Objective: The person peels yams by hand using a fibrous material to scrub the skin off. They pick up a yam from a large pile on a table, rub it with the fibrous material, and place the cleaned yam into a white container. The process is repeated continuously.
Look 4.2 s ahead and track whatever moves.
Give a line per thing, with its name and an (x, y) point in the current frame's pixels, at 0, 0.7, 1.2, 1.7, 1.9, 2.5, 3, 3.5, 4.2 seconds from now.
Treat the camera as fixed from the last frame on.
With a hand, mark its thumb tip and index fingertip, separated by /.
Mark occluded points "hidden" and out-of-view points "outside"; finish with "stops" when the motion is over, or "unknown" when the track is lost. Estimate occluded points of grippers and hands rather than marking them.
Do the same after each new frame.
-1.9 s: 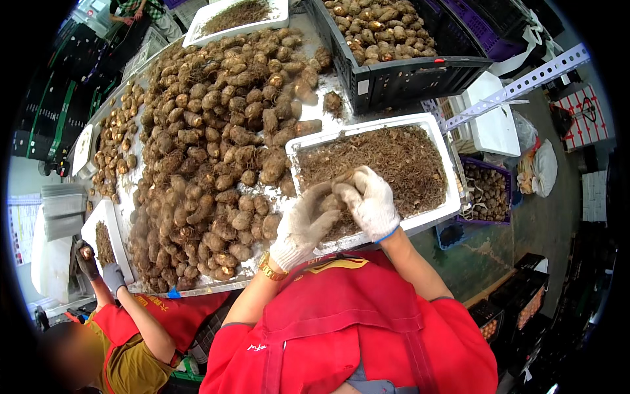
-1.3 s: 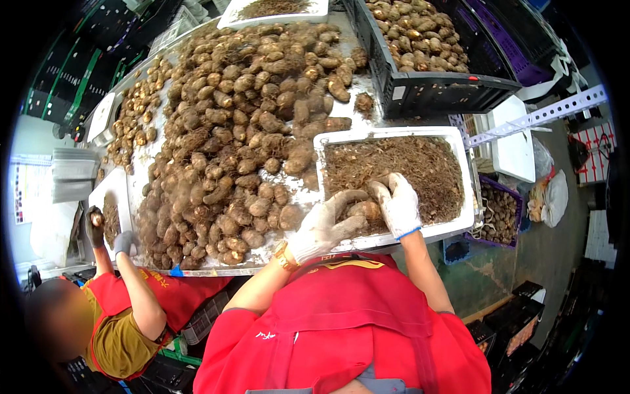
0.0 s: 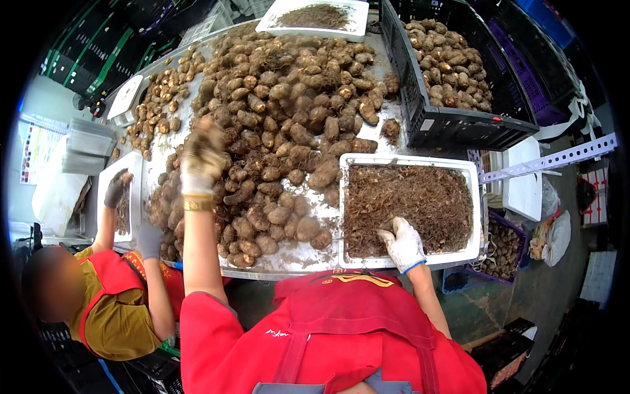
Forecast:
long brown yam with pale tip: hidden (333, 131) (373, 211) (374, 214) (374, 217) (369, 219) (363, 222) (365, 216) (361, 225)
left hand: (196, 125)/(203, 121) (339, 143)/(321, 128) (369, 225)/(374, 196) (368, 215)/(371, 198) (363, 212)/(370, 198) (358, 215)/(367, 198) (357, 211)/(366, 203) (366, 220)/(367, 199) (363, 238)/(360, 206)
right hand: (385, 231)/(390, 225) (383, 234)/(385, 223) (390, 211)/(389, 201) (390, 224)/(386, 204) (383, 224)/(380, 209) (390, 223)/(381, 210) (375, 230)/(375, 216) (384, 224)/(379, 212) (384, 208)/(383, 203)

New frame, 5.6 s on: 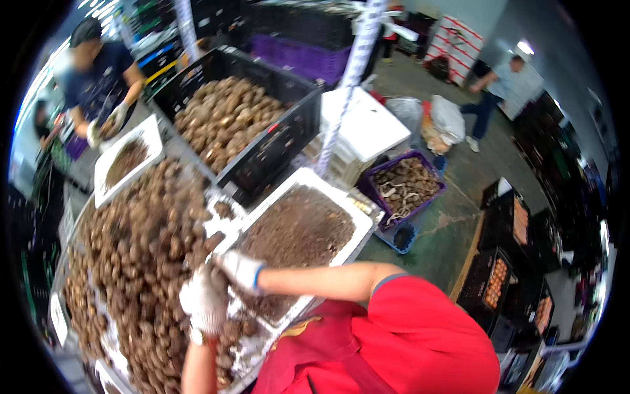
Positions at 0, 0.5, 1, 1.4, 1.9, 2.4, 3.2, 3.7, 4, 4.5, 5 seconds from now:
long brown yam with pale tip: (217, 276) (237, 300) (231, 283) (246, 282) (241, 286) (232, 293) (230, 294) (231, 287) (236, 285) (234, 291) (231, 291)
left hand: (216, 272)/(209, 266) (230, 283)/(242, 278) (211, 273)/(219, 267) (245, 288)/(235, 281) (228, 280)/(244, 276) (221, 282)/(238, 274) (212, 288)/(231, 280) (216, 286)/(229, 275) (225, 287)/(230, 275) (216, 291)/(230, 278) (218, 293)/(229, 279)
right hand: (213, 259)/(212, 269) (225, 282)/(204, 265) (227, 263)/(223, 249) (231, 271)/(227, 269) (236, 270)/(234, 268) (238, 284)/(238, 278) (240, 304)/(243, 296) (236, 291)/(240, 282) (244, 294)/(244, 283) (235, 292)/(232, 279) (229, 288)/(224, 282)

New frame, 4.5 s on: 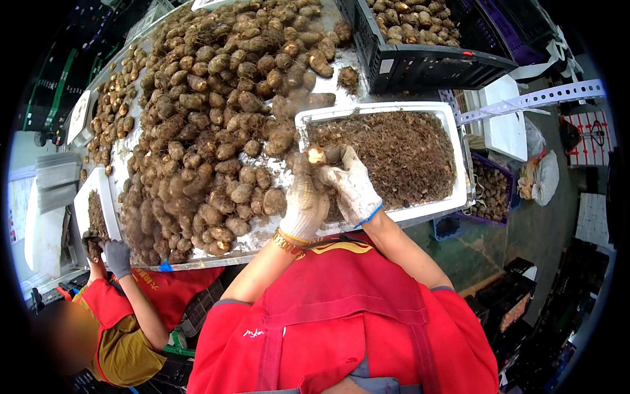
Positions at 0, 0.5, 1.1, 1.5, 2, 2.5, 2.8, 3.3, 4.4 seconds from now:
long brown yam with pale tip: (317, 165) (318, 165) (319, 167) (313, 165) (313, 163) (315, 178) (320, 184) hidden hidden
left hand: (296, 153)/(320, 149) (299, 158)/(320, 150) (298, 163)/(316, 155) (290, 157)/(313, 151) (283, 163)/(301, 148) (296, 169)/(308, 168) (325, 186)/(320, 173) (154, 151)/(173, 149) (261, 171)/(264, 152)
right hand: (323, 169)/(325, 153) (327, 163)/(318, 150) (326, 166)/(323, 154) (330, 167)/(321, 152) (330, 167)/(324, 155) (336, 166)/(327, 157) (322, 172)/(313, 165) (344, 166)/(345, 146) (316, 179)/(317, 145)

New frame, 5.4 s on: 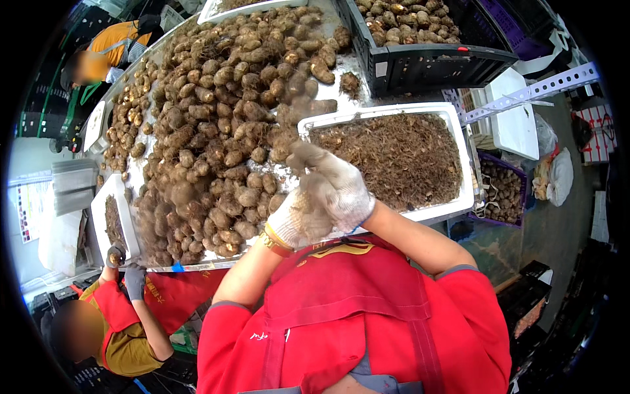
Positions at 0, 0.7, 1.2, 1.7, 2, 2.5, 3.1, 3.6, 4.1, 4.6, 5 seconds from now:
hairy yam with orange tip: (315, 192) (322, 195) (313, 186) (313, 183) (314, 187) (318, 193) (325, 204) (313, 171) (322, 186) (336, 206) (317, 194)
left hand: (307, 175)/(329, 182) (301, 176)/(320, 174) (306, 179)/(311, 172) (288, 168)/(322, 175) (293, 173)/(318, 174) (301, 178)/(321, 178) (312, 183)/(329, 182) (289, 169)/(318, 160) (312, 186)/(311, 165) (308, 173)/(306, 159) (320, 190)/(328, 185)
right hand: (304, 180)/(298, 144) (329, 157)/(307, 161) (333, 185)/(326, 170) (352, 177)/(350, 165) (332, 181)/(329, 174) (340, 188)/(338, 179) (338, 188)/(335, 183) (339, 197)/(348, 170) (337, 196)/(335, 181) (354, 196)/(347, 191) (335, 175)/(329, 180)

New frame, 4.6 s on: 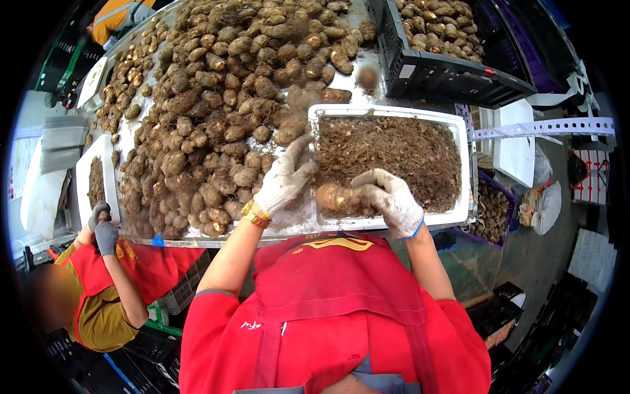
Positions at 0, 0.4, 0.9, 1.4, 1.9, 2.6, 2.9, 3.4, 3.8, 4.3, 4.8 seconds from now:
hairy yam with orange tip: (341, 200) (322, 184) (235, 147) hidden hidden hidden hidden hidden hidden hidden hidden
round yam with orange tip: hidden hidden hidden hidden (259, 162) (329, 173) (333, 170) (341, 171) (337, 179) (333, 175) (325, 172)
left hand: (315, 161)/(314, 146) (326, 181)/(333, 176) (209, 122)/(233, 115) (261, 162)/(257, 150) (279, 162)/(276, 157) (326, 171)/(328, 162) (321, 165)/(326, 155) (319, 153)/(326, 153) (325, 174)/(327, 153) (332, 165)/(341, 167) (316, 160)/(325, 165)
right hand: (362, 193)/(354, 186) (345, 168)/(336, 172) (339, 185)/(329, 177) (339, 187)/(334, 178) (327, 190)/(328, 166) (338, 162)/(327, 149) (347, 150)/(324, 137) (363, 152)/(333, 152) (352, 158)/(334, 145) (341, 161)/(336, 144) (330, 173)/(331, 155)

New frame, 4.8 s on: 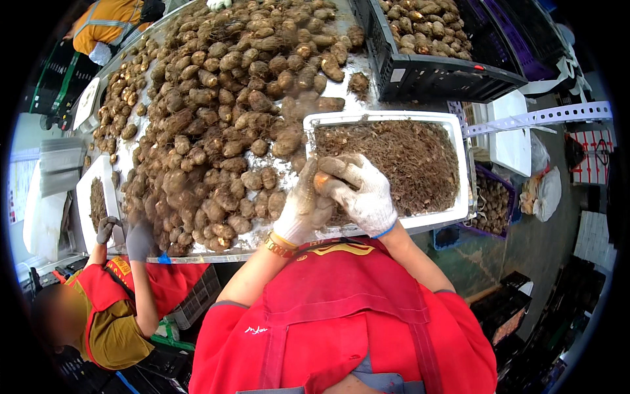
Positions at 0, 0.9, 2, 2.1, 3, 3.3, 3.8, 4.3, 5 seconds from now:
round yam with orange tip: (324, 182) (318, 173) (336, 176) (327, 172) hidden hidden hidden hidden (318, 201)
left hand: (314, 170)/(323, 174) (303, 170)/(309, 163) (341, 166)/(335, 159) (330, 164)/(331, 156) (311, 157)/(322, 153) (324, 145)/(325, 142) (355, 141)/(348, 138) (345, 155)/(340, 150) (302, 189)/(321, 174)
right hand: (329, 183)/(329, 165) (333, 201)/(333, 197) (347, 139)/(343, 120) (338, 151)/(333, 125) (287, 166)/(291, 123) (290, 182)/(288, 132) (370, 160)/(369, 115) (352, 184)/(345, 144) (327, 186)/(310, 155)

